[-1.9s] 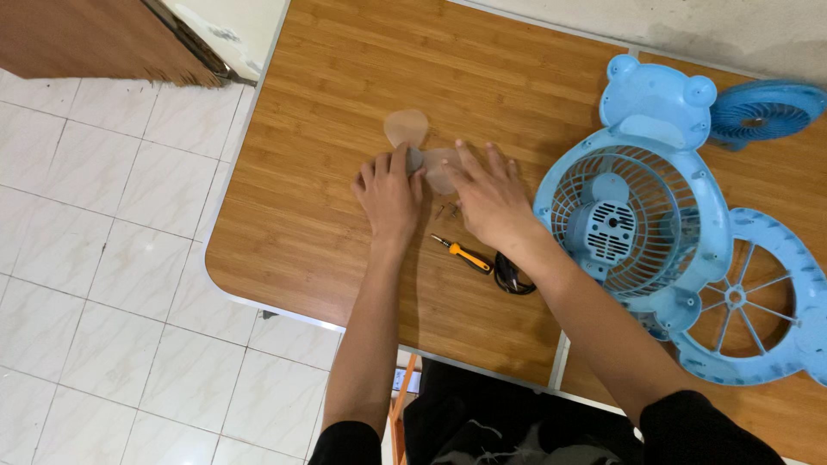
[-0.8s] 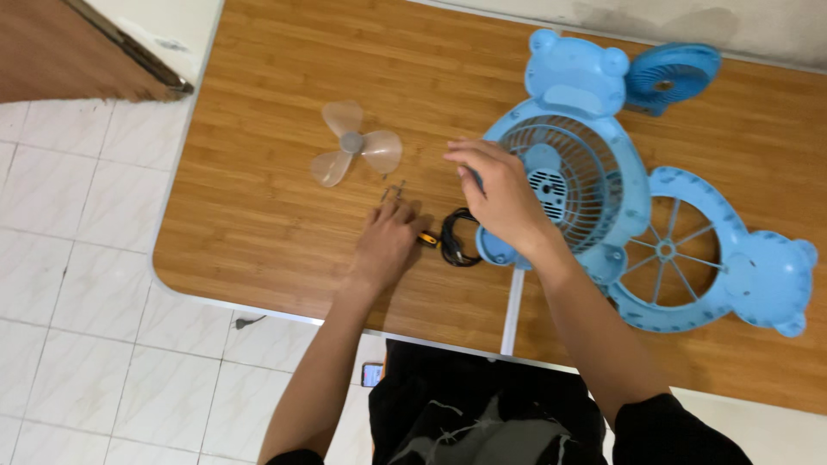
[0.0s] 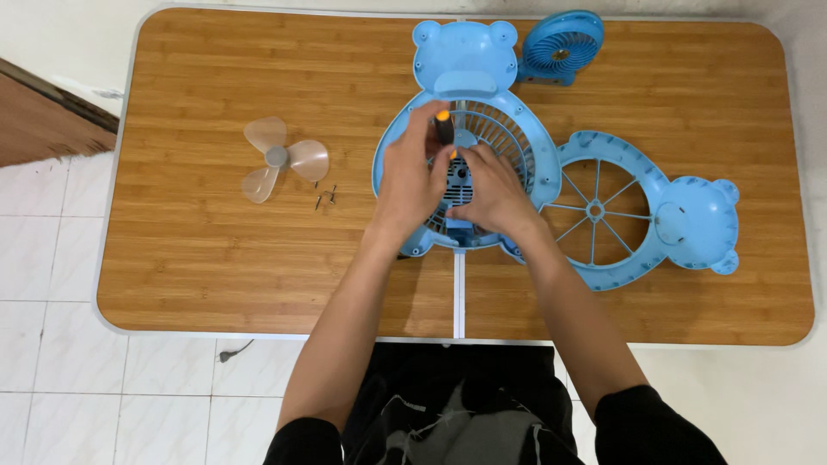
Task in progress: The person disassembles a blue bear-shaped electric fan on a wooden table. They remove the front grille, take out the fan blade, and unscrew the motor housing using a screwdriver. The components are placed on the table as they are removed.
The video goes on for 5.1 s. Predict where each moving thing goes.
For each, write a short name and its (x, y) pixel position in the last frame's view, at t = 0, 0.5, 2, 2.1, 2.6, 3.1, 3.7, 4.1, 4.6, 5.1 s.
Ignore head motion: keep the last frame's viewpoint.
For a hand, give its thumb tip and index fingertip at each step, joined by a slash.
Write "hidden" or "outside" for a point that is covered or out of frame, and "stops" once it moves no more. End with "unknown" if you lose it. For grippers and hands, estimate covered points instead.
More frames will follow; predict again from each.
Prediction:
orange and black screwdriver: (446, 132) (433, 160) (449, 164) (450, 163) (449, 164) (452, 170) (449, 167) (455, 170) stops
left hand: (451, 148)/(444, 99) (442, 170)/(433, 140) (456, 171)/(451, 153) (457, 171)/(451, 155) (458, 169)/(448, 153) (450, 168)/(458, 153) (461, 170)/(450, 148) (455, 171)/(460, 150) (460, 174)/(460, 144) (459, 175)/(459, 152)
right hand: (451, 218)/(460, 149) (452, 218)/(461, 147) (452, 220)/(461, 148) (453, 221)/(461, 150) (450, 181)/(453, 162) (444, 184)/(448, 163) (448, 183)/(452, 162) (448, 182)/(452, 159) (455, 186)/(450, 169) (453, 183)/(447, 166)

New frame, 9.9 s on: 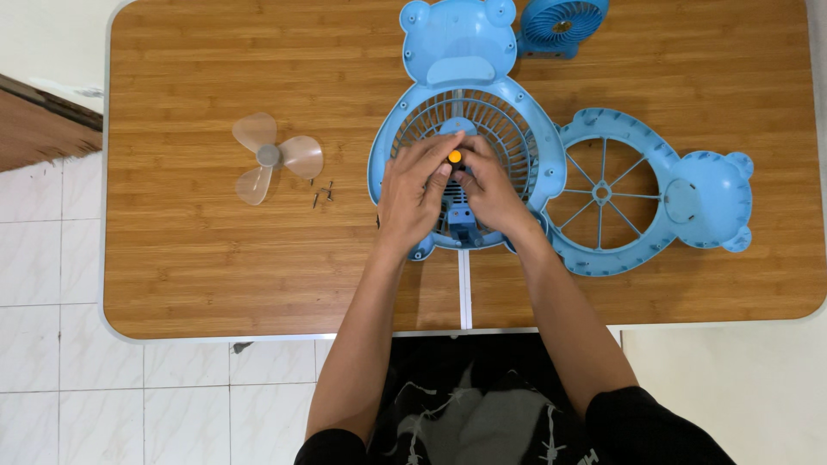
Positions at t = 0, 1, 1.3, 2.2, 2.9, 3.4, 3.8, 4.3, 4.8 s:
left hand: (450, 164)/(460, 136) (454, 160)/(443, 138) (448, 160)/(457, 137) (452, 163)/(449, 131) (468, 173)/(438, 157) (452, 167)/(457, 137) (465, 172)/(440, 154) (453, 172)/(454, 138) (455, 168)/(452, 146)

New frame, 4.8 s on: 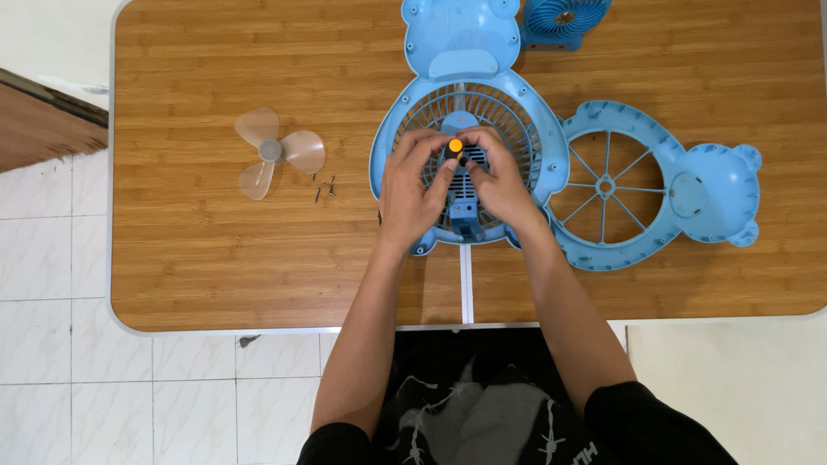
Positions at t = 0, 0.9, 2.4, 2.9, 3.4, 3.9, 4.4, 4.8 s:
orange and black screwdriver: (455, 150) (452, 150) (480, 146) (483, 148) (487, 151) (487, 147) (488, 151) (485, 155)
left hand: (454, 163)/(451, 140) (453, 162)/(446, 140) (479, 154)/(487, 126) (477, 154)/(489, 129) (489, 164)/(491, 137) (487, 166)/(489, 132) (484, 166)/(490, 140) (490, 171)/(494, 136)
right hand: (468, 165)/(457, 143) (483, 170)/(464, 147) (506, 171)/(492, 155) (509, 163)/(497, 141) (487, 156)/(500, 139) (482, 153)/(493, 145) (482, 157)/(494, 144) (483, 160)/(489, 147)

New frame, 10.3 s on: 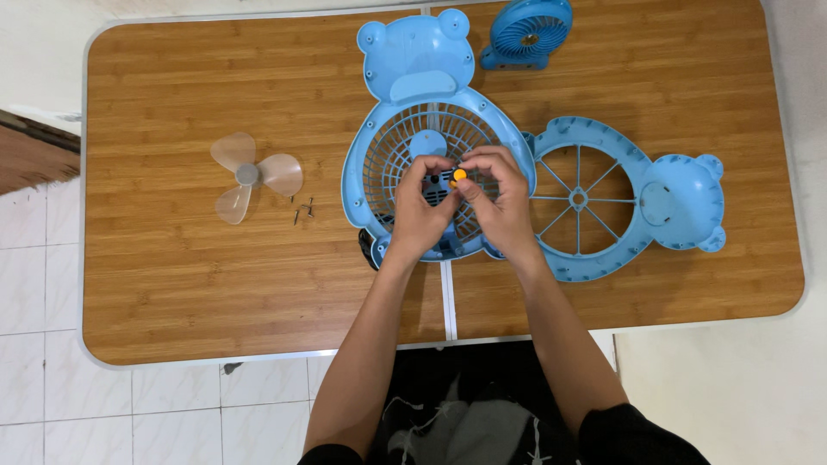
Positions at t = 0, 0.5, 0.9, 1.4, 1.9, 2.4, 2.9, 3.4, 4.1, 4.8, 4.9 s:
left hand: (461, 190)/(449, 167) (458, 190)/(449, 169) (453, 192)/(456, 157) (460, 189)/(447, 171) (460, 188)/(463, 157) (460, 188)/(449, 168) (461, 184)/(455, 160) stops
right hand: (455, 180)/(462, 166) (451, 186)/(461, 159) (465, 176)/(458, 162) (446, 193)/(464, 164) (470, 172)/(460, 152) (454, 185)/(465, 165) (465, 175)/(467, 149) (469, 173)/(462, 158) (463, 175)/(465, 158) (478, 175)/(474, 150) (482, 180)/(471, 152)

